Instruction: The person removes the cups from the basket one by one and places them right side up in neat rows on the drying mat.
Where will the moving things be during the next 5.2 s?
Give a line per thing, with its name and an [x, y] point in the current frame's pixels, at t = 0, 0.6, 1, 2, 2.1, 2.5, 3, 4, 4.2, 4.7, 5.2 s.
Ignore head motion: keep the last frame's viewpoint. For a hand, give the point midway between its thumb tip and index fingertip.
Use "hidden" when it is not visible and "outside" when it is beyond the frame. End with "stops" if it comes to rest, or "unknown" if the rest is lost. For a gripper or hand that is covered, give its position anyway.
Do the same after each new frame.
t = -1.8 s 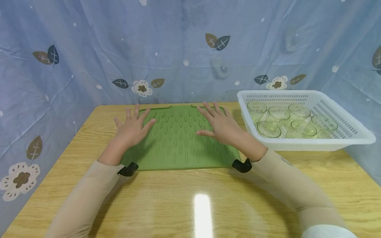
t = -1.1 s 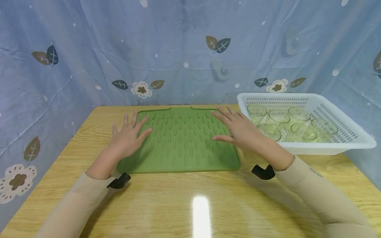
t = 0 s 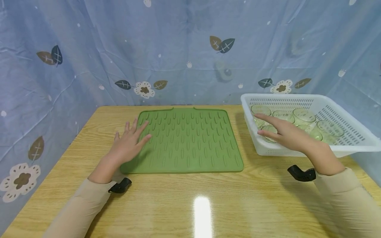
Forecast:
clear green glass cup: [269, 136] [269, 136] [269, 136] [269, 136] [269, 136] [270, 135] [271, 134] [275, 128] [276, 126] [281, 119] [283, 117]
left hand: [149, 127] [147, 133] [146, 136] [139, 139] [139, 139] unknown
right hand: [258, 124] [268, 130] [271, 131] [271, 133] [271, 134] [271, 135] [272, 133] [276, 124] [277, 121] [281, 113] [281, 111]

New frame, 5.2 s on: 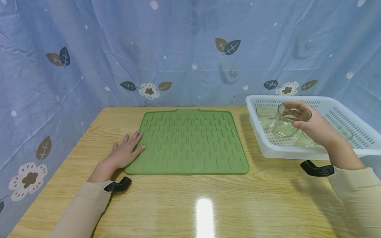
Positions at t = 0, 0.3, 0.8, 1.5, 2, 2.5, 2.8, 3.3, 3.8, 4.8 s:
clear green glass cup: [291, 120] [286, 120] [276, 117] [258, 111] [242, 113] [226, 112] [218, 112] [206, 113] [198, 113] [181, 119]
right hand: [288, 113] [284, 114] [272, 110] [256, 103] [239, 104] [222, 103] [215, 103] [204, 104] [195, 106] [177, 111]

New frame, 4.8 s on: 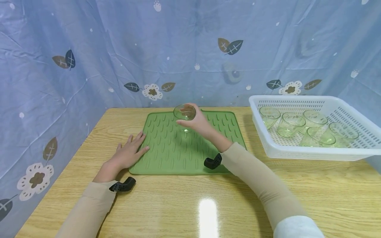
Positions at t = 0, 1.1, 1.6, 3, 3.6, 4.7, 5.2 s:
clear green glass cup: [185, 119] [170, 120] [166, 122] stops
right hand: [180, 112] [167, 114] [162, 114] [165, 117] [170, 116] [187, 121] [202, 124]

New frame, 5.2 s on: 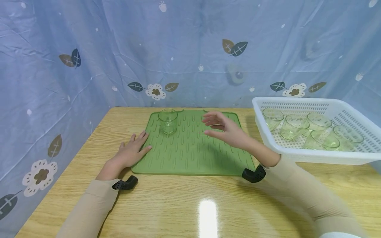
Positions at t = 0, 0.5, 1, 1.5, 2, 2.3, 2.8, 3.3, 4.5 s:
right hand: [205, 124] [230, 122] [264, 115] [286, 110] [294, 113] [293, 117] [294, 119] [293, 121] [296, 123]

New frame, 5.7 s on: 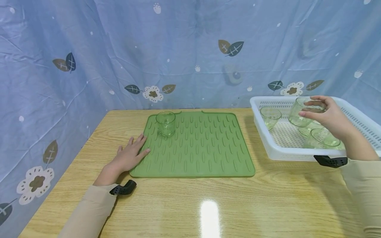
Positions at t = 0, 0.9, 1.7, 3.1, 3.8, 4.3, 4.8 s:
clear green glass cup: [305, 112] [305, 110] [300, 107] [244, 121] [218, 129] [201, 136] [188, 142]
right hand: [309, 103] [303, 101] [298, 99] [240, 114] [212, 124] [196, 131] [182, 140]

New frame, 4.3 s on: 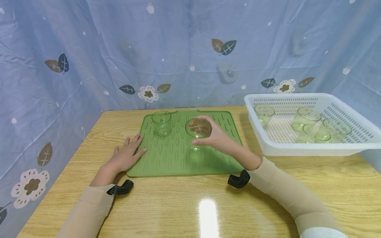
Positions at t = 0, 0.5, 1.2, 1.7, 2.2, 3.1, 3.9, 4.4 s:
clear green glass cup: [198, 134] [185, 140] [168, 150] [160, 150] [155, 150] stops
right hand: [192, 129] [179, 138] [163, 147] [156, 147] [150, 146] [151, 147] [151, 147] [155, 147]

